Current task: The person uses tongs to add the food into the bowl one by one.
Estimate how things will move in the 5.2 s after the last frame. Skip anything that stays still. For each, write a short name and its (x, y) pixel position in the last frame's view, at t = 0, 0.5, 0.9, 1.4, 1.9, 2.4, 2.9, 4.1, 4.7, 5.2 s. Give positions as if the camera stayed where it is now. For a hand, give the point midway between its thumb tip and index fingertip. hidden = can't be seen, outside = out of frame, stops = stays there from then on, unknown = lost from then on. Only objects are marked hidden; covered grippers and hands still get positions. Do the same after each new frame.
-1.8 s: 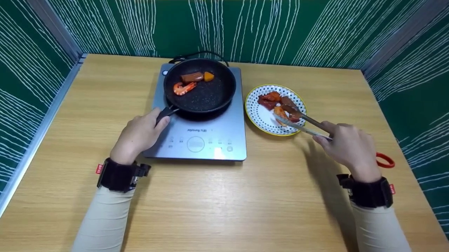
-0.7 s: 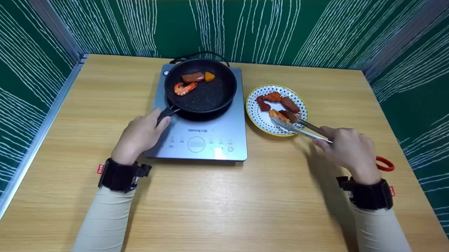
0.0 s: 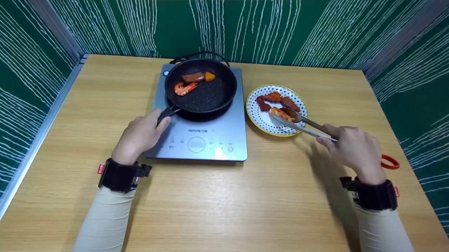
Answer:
metal tongs with red handle: (323, 132) (316, 118) (283, 95) (251, 81) (241, 79) (246, 79) (247, 78) (303, 92) (319, 110) (326, 116)
light orange chicken wing: (281, 115) (270, 98) (234, 80) (212, 82) (208, 85) stops
right hand: (328, 132) (319, 118) (289, 96) (261, 84) (251, 80) (256, 81) (259, 79) (308, 92) (325, 111) (333, 120)

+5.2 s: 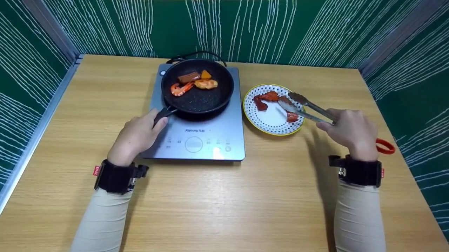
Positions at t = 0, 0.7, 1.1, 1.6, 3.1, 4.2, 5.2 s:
metal tongs with red handle: (323, 115) (320, 117) (321, 116) (323, 114) (299, 101) (235, 85) (238, 87)
brown meat slab: (286, 102) (287, 101) (287, 101) (287, 98) (252, 80) (198, 90) (198, 91)
right hand: (329, 119) (326, 120) (327, 120) (331, 116) (307, 100) (243, 85) (247, 88)

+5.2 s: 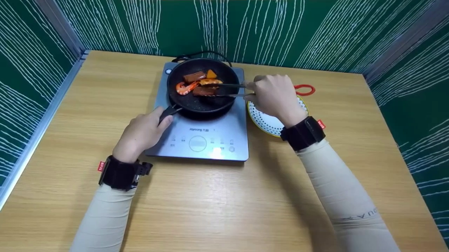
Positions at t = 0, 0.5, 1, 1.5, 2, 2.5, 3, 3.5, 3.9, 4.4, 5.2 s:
metal tongs with red handle: (243, 88) (247, 89) (298, 97) (312, 112) (310, 117) (304, 120) (306, 121) (305, 120) (306, 120) (307, 117) (261, 101)
dark red meat slice: (265, 106) (265, 106) (265, 106) (265, 106) (265, 106) (265, 104) (268, 105) (268, 106) (269, 105) (268, 100) (214, 91)
right hand: (253, 89) (255, 91) (303, 97) (318, 111) (316, 118) (312, 121) (314, 122) (314, 122) (315, 122) (316, 117) (270, 104)

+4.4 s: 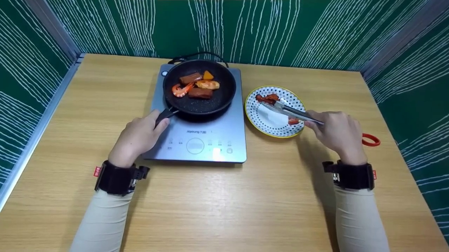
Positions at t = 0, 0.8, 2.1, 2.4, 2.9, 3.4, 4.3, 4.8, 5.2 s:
metal tongs with red handle: (305, 116) (258, 101) (224, 100) (228, 103) (226, 102) (274, 94) (310, 108) (310, 110) (311, 114)
dark red meat slice: (265, 100) (210, 93) (186, 100) stops
right hand: (314, 117) (267, 104) (233, 99) (237, 101) (235, 100) (282, 95) (319, 110) (317, 112) (317, 115)

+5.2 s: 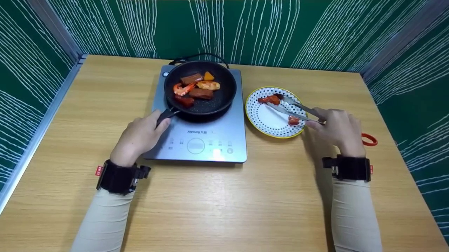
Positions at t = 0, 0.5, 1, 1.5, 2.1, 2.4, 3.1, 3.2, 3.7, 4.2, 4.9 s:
metal tongs with red handle: (311, 114) (315, 118) (315, 117) (311, 116) (311, 117) (311, 115) (296, 95) (289, 91) (253, 86) (246, 87) (281, 83)
red-orange chicken drumstick: (270, 100) (268, 104) (268, 104) (269, 104) (269, 104) (270, 101) (241, 85) (233, 86) (209, 99) (205, 102) (206, 104)
right hand: (317, 116) (319, 120) (320, 119) (317, 119) (317, 118) (319, 115) (301, 96) (293, 93) (263, 88) (253, 90) (285, 87)

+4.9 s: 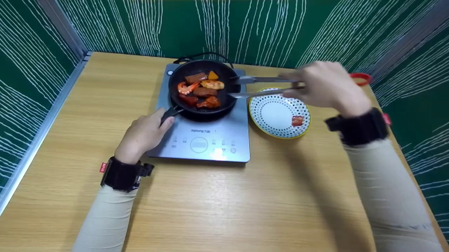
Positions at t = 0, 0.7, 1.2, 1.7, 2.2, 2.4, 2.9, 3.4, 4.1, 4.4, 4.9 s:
metal tongs with red handle: (286, 84) (338, 111) (347, 116) (342, 116) (338, 116) (337, 116) (328, 116) (315, 99) (275, 81) (265, 79) (254, 79)
small streaky pork piece: (297, 121) (297, 121) (297, 121) (298, 120) (292, 116) (289, 115) (280, 115) (262, 93) (229, 86) (225, 88) (222, 91)
right hand: (290, 87) (341, 112) (354, 121) (351, 121) (346, 120) (343, 120) (335, 120) (321, 102) (283, 83) (276, 81) (276, 78)

